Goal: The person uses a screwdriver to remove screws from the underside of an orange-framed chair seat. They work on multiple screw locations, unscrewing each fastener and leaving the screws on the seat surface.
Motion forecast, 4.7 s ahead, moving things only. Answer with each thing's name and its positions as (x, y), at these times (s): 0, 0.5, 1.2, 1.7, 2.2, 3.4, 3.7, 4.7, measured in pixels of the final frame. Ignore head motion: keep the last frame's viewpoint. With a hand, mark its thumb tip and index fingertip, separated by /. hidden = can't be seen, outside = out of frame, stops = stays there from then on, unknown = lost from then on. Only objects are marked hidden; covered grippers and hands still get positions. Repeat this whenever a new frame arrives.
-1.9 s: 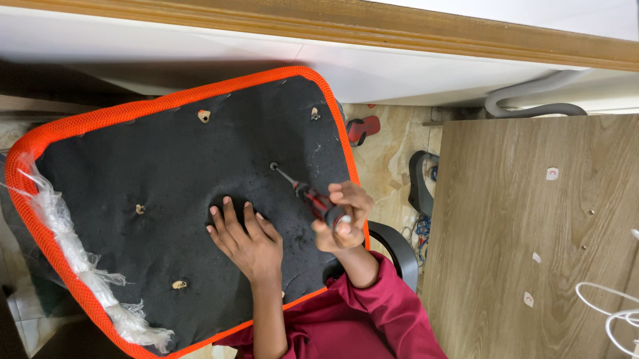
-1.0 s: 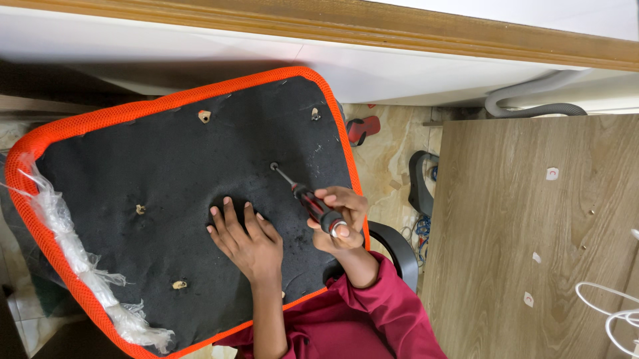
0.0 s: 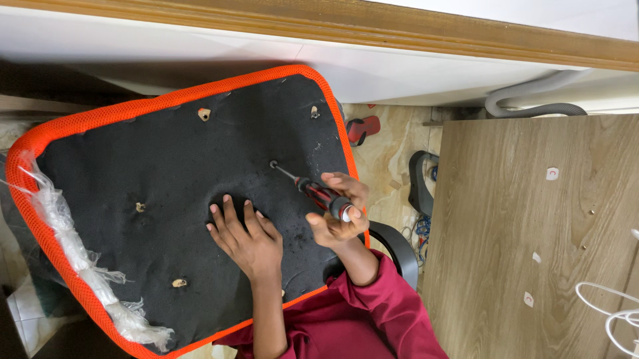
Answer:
right hand: (310, 218)/(356, 211) (316, 220)/(351, 220) (307, 222)/(336, 232) (317, 217)/(344, 215) (298, 224)/(337, 229) (307, 225)/(337, 234) (313, 217)/(336, 221) (311, 215)/(346, 229)

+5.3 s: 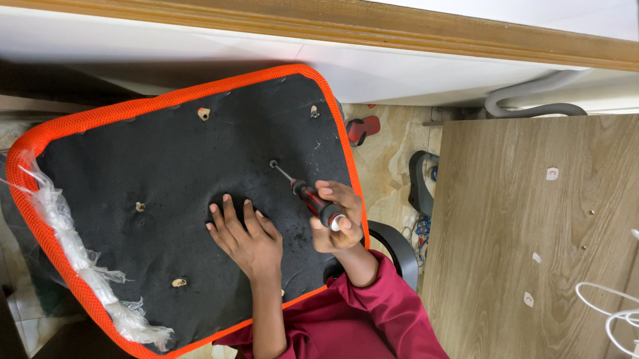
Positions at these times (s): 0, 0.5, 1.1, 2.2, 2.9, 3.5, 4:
right hand: (313, 217)/(344, 219) (307, 222)/(337, 231) (310, 221)/(340, 231) (309, 217)/(336, 228) (308, 226)/(337, 234) (308, 219)/(342, 229) (313, 218)/(347, 227)

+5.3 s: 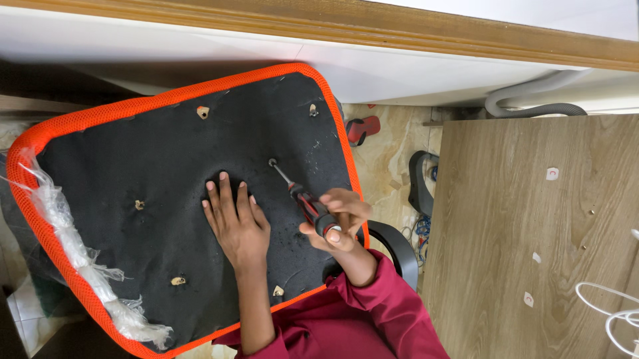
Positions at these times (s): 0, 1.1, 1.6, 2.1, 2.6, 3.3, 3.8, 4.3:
red and black screwdriver: (308, 202) (312, 212) (322, 216) (323, 204) (316, 208) (313, 209) (319, 207) (322, 203)
small dark screw: (272, 162) (277, 165) stops
left hand: (249, 198)/(242, 186) (251, 211)/(252, 188) (254, 215)/(257, 192) (257, 207)/(258, 187) stops
right hand: (297, 228)/(328, 241) (305, 230)/(333, 256) (316, 230)/(351, 252) (315, 228)/(351, 237) (319, 228)/(340, 237) (306, 231)/(332, 245) (313, 229)/(342, 245) (327, 221)/(356, 235)

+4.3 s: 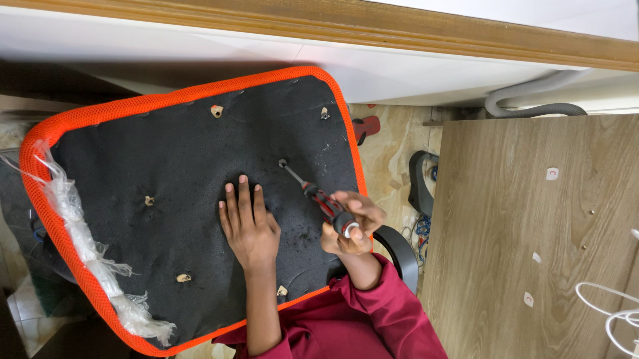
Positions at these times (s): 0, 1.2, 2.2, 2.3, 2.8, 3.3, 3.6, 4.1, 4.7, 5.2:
right hand: (327, 219)/(357, 233) (320, 214)/(349, 236) (328, 213)/(366, 228) (330, 217)/(365, 227) (324, 229)/(353, 243) (314, 233)/(341, 246) (322, 226)/(345, 249) (323, 227)/(357, 237) (334, 225)/(363, 230) (325, 229)/(366, 231)

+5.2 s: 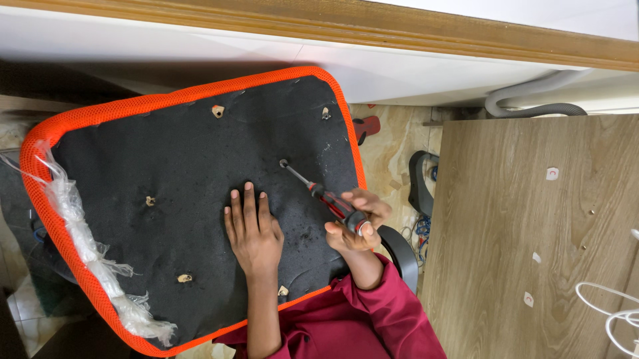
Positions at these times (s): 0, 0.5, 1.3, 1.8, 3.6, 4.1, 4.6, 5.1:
red and black screwdriver: (332, 201) (328, 202) (330, 209) (328, 208) (319, 213) (323, 208) (328, 206) (330, 206)
right hand: (326, 229)/(367, 231) (327, 223)/(358, 235) (357, 237)/(357, 204) (325, 231)/(358, 250) (313, 241)/(344, 255) (322, 226)/(354, 242) (326, 230)/(360, 240) (331, 220)/(366, 236)

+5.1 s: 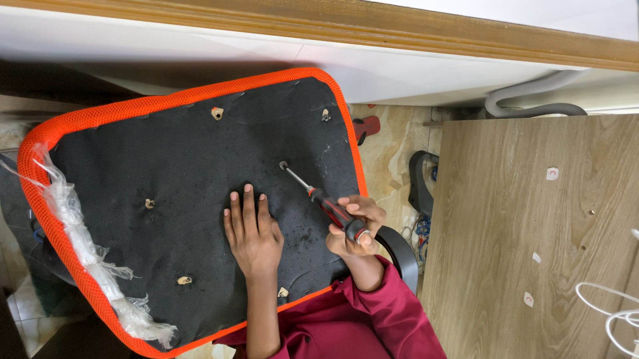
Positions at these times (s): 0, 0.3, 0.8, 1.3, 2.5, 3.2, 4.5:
red and black screwdriver: (329, 206) (334, 211) (326, 205) (328, 210) (330, 204) (329, 202) (307, 190)
left hand: (260, 214)/(262, 198) (262, 217)/(263, 201) (263, 212)/(262, 195) (270, 210)/(268, 181) (279, 197)/(285, 178) (277, 197)/(285, 179) (277, 196)/(280, 181)
right hand: (330, 221)/(365, 237) (335, 233)/(375, 243) (328, 224)/(357, 237) (338, 231)/(361, 223) (327, 234)/(372, 235) (323, 228)/(364, 235) (304, 205)/(322, 207)

